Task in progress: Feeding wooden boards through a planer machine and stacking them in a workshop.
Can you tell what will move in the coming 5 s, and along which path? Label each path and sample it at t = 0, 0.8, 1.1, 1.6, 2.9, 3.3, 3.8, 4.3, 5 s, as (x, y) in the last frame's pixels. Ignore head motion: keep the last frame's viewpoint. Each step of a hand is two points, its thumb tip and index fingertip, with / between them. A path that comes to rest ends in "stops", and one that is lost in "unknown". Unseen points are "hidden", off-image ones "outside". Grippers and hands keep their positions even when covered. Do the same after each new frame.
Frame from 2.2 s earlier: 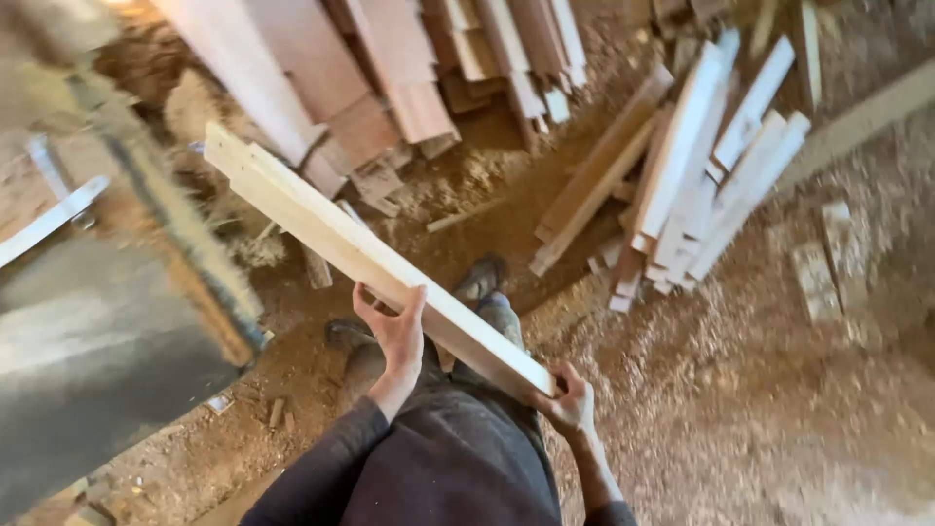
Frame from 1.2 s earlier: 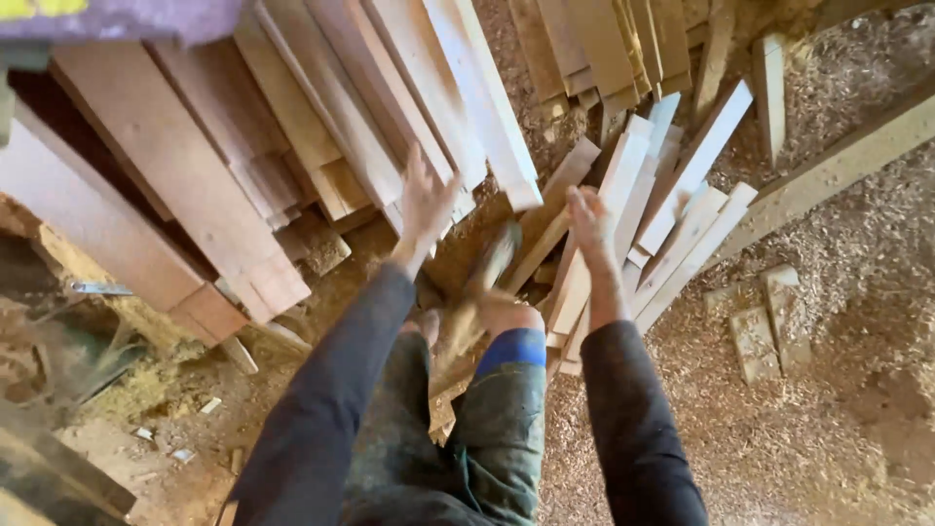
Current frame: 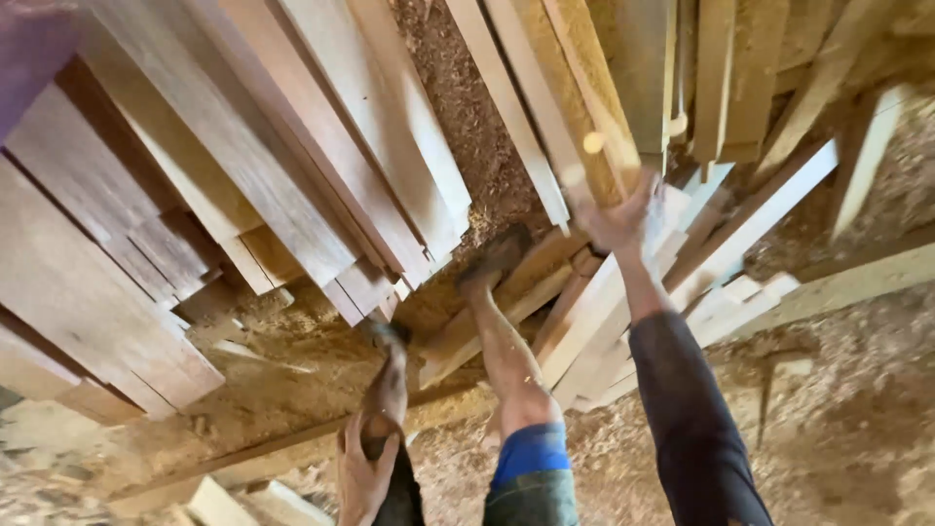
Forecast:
light brown wooden board with tenon ends: (544, 88) outside outside outside outside outside outside outside outside
yellow wooden board with tenon ends: (592, 80) outside outside outside outside stops
left hand: (394, 436)/(360, 410) outside outside outside outside outside outside outside outside
right hand: (583, 204)/(652, 167) outside outside outside outside outside outside outside outside

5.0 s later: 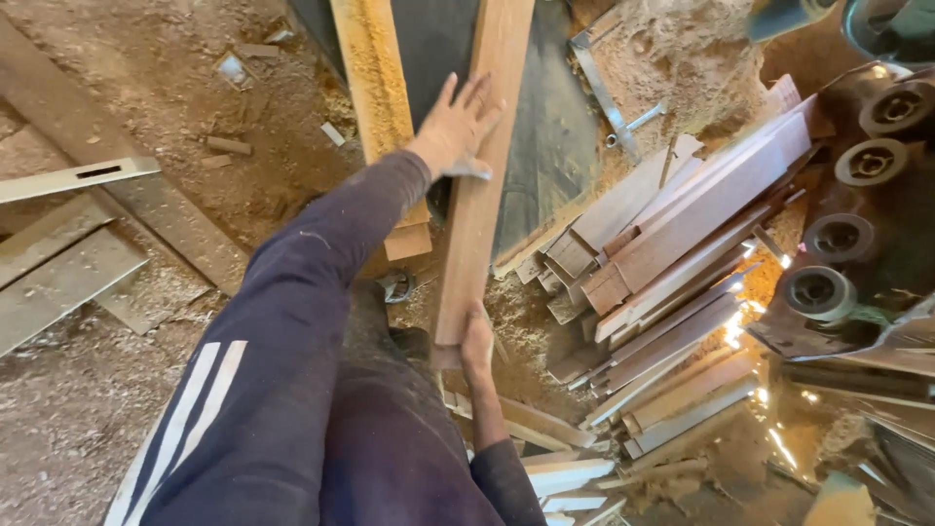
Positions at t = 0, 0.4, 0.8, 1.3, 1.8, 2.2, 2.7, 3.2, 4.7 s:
light brown wooden board with tenon ends: (482, 153) (477, 210) (496, 173) (503, 135) (482, 141) (575, 286) (584, 227) (513, 169) (501, 225)
left hand: (495, 178)/(509, 102) (517, 255)/(516, 247) (516, 220)/(514, 144) (515, 167)/(523, 82) (492, 170)/(509, 85) (575, 334)/(603, 320) (607, 235)/(586, 212) (530, 182)/(521, 119) (522, 250)/(547, 172)
right hand: (476, 302)/(463, 307) (512, 378)/(483, 379) (514, 337)/(510, 336) (515, 295)/(497, 308) (469, 303)/(455, 315) (582, 449)/(597, 427) (559, 382)/(541, 400) (529, 312)/(522, 316) (529, 366)/(521, 365)

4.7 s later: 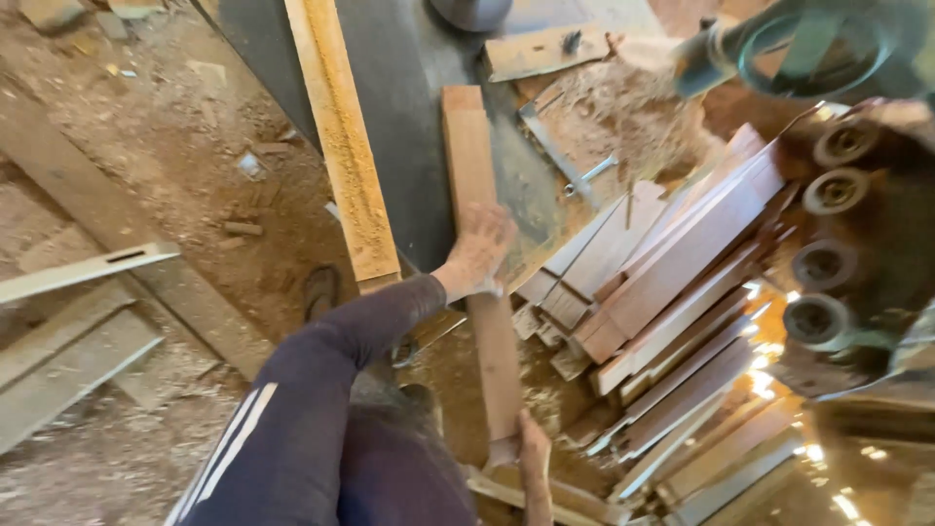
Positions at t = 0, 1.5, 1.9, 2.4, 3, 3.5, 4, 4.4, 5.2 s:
light brown wooden board with tenon ends: (484, 275) (442, 310) (507, 437) (652, 433) (657, 386) (657, 386) hidden hidden hidden
reddish wooden board with tenon ends: hidden hidden hidden hidden hidden (685, 458) outside outside (530, 316)
left hand: (499, 294)/(511, 220) (465, 348)/(423, 300) (521, 475)/(512, 447) (655, 476)/(638, 449) (676, 399)/(683, 374) (674, 396)/(680, 373) outside outside (548, 315)/(526, 266)
right hand: (521, 414)/(515, 414) (444, 497)/(432, 507) outside outside (658, 496)/(652, 494) (670, 473)/(674, 479) outside outside (572, 424)/(563, 440)

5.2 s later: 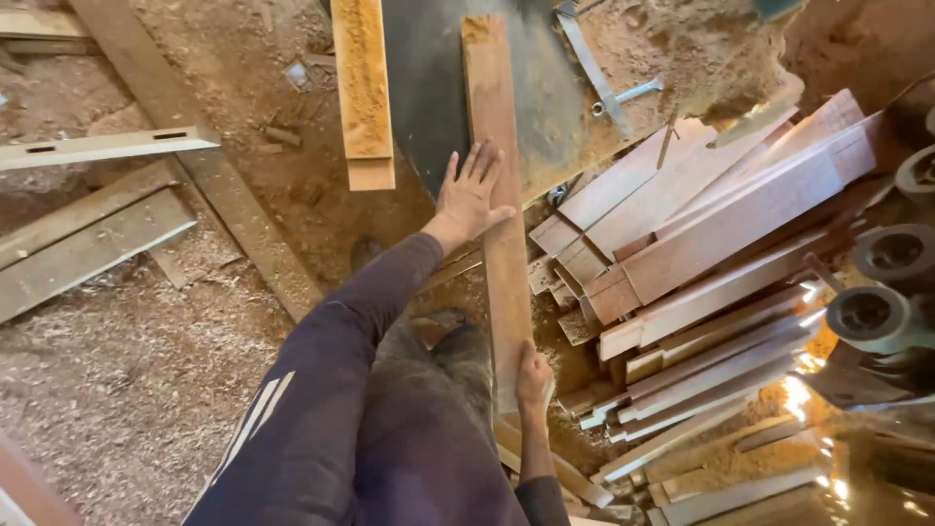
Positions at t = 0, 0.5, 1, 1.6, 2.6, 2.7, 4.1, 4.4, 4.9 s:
reddish wooden board with tenon ends: (500, 216) (500, 134) (484, 93) (468, 196) (481, 107) (477, 100) (507, 179) (494, 162) (493, 116)
left hand: (515, 212)/(500, 155) (518, 127)/(507, 70) (504, 88)/(498, 27) (460, 242)/(470, 207) (488, 122)/(497, 54) (485, 116)/(495, 48) (495, 146)/(478, 142) (503, 172)/(492, 100) (503, 123)/(494, 50)
right hand: (527, 341)/(519, 362) (516, 259)/(506, 281) (480, 214)/(470, 247) (484, 336)/(444, 347) (477, 262)/(475, 277) (470, 256)/(467, 273) (501, 359)/(493, 370) (502, 310)/(486, 338) (500, 260)/(491, 287)

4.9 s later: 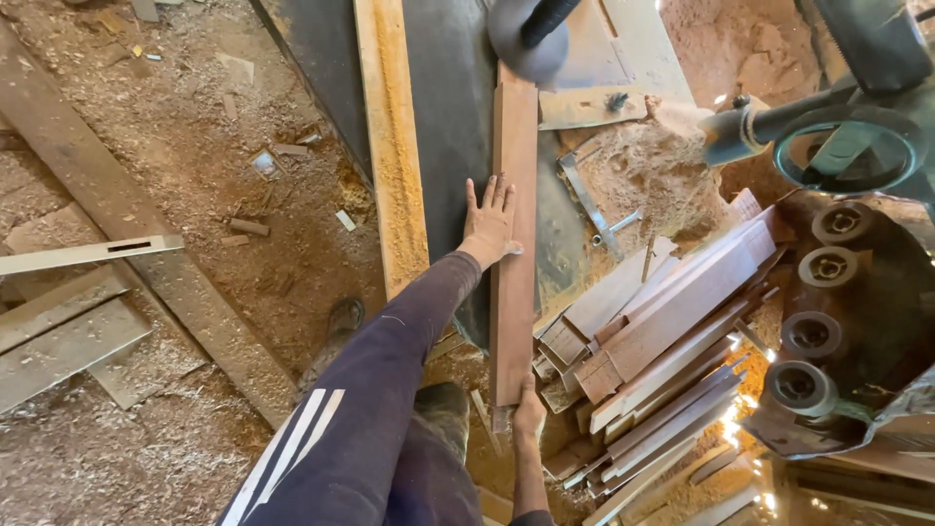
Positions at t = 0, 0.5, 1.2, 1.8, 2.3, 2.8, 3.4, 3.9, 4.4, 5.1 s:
yellow wooden board with tenon ends: (393, 146) (393, 146) (393, 146) (393, 146) (393, 146) (393, 146) (393, 146) (393, 146) (393, 146) (417, 180)
reddish wooden board with tenon ends: (513, 241) (482, 229) (495, 298) (506, 233) (488, 227) (484, 276) (575, 432) outside hidden hidden
left hand: (523, 248)/(513, 186) (494, 234)/(493, 169) (511, 328)/(549, 294) (515, 260)/(521, 196) (493, 253)/(511, 181) (501, 304)/(504, 233) (612, 467)/(613, 393) (547, 505)/(540, 474) (422, 393)/(399, 380) (341, 291)/(345, 297)
right hand: (529, 373)/(515, 392) (470, 358)/(461, 370) (511, 452)/(509, 477) (516, 381)/(511, 389) (483, 375)/(468, 385) (461, 434)/(467, 455) outside outside (634, 455)/(628, 460) (416, 312)/(429, 268)

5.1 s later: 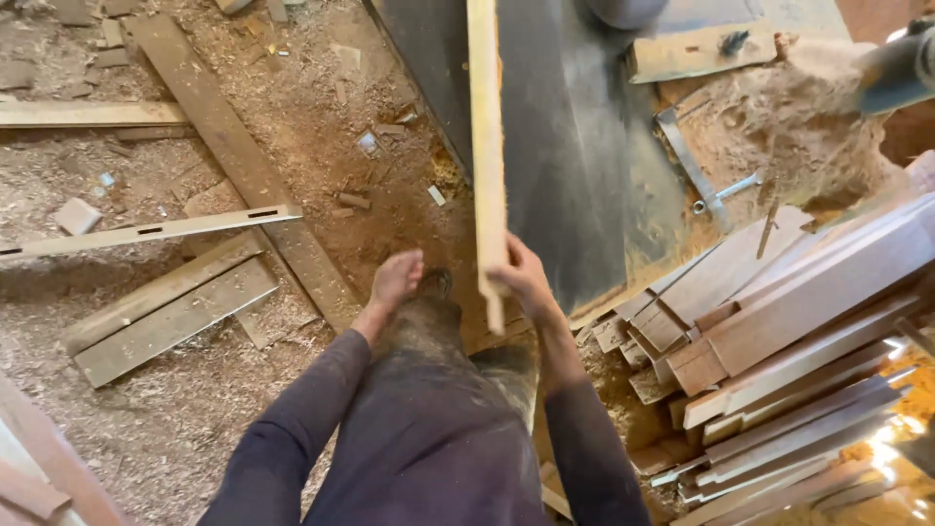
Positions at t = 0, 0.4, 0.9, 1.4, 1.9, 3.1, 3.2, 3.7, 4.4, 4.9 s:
yellow wooden board with tenon ends: (488, 146) (479, 231) (565, 241) (596, 218) (567, 197) (593, 217) (591, 209) (566, 201) (907, 422) (592, 250)
left hand: (418, 256)/(422, 262) (500, 226)/(479, 209) (585, 275)/(587, 214) (618, 230)/(623, 182) (587, 207)/(602, 161) (603, 234)/(610, 166) (600, 229)/(609, 159) (568, 223)/(593, 143) (851, 427)/(839, 388) (594, 271)/(589, 214)
right hand: (481, 274)/(498, 234) (523, 389)/(516, 359) (555, 389)/(598, 375) (595, 356)/(592, 364) (544, 324)/(536, 334) (596, 368)/(581, 382) (591, 361)/(577, 373) (542, 352)/(527, 364) (649, 459)/(644, 429) (590, 395)/(581, 408)

